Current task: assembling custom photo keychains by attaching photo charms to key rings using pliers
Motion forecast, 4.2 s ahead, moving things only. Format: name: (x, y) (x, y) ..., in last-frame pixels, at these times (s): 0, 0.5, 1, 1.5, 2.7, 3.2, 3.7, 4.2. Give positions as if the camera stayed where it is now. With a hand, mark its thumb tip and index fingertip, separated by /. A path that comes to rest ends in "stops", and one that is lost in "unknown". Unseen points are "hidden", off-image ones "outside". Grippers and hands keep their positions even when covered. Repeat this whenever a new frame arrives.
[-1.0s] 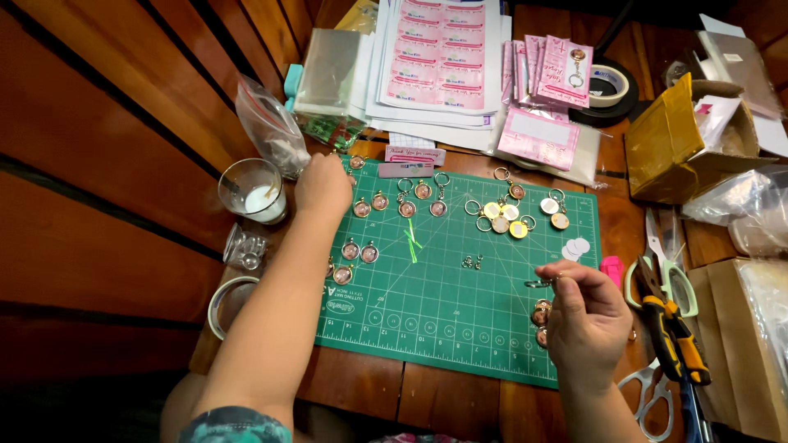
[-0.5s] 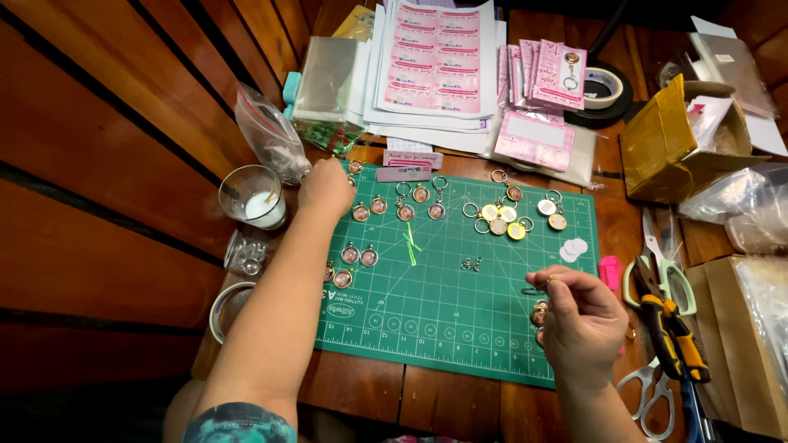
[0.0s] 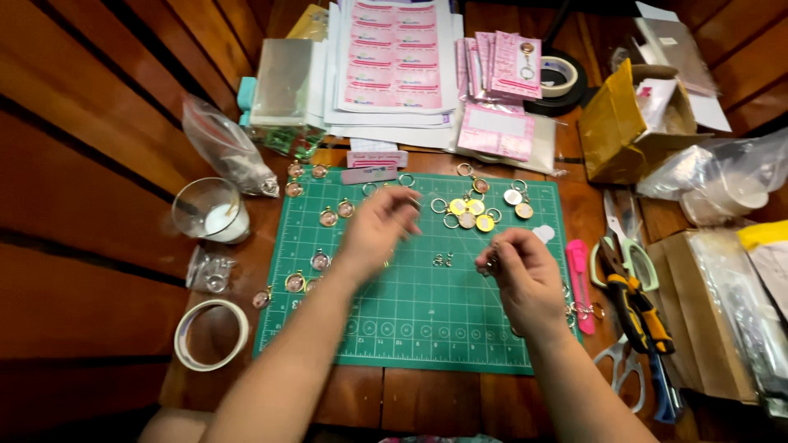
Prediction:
silver key ring with chain: (488, 265) (478, 256) (476, 260) (472, 266) hidden hidden hidden hidden
round photo charm: hidden (464, 256) (480, 277) hidden hidden hidden (452, 281) hidden
left hand: (413, 210)/(414, 195) (464, 259)/(463, 241) (473, 269)/(471, 251) (472, 272)/(473, 271) (461, 296)/(452, 295) (464, 295)/(465, 290) (460, 270)/(460, 263) (463, 271)/(464, 261)
right hand: (502, 247)/(498, 241) (485, 251)/(481, 247) (483, 254)/(479, 257) (477, 263)/(471, 269) (468, 291)/(468, 289) (474, 292)/(474, 290) (463, 273)/(463, 259) (467, 268)/(466, 260)

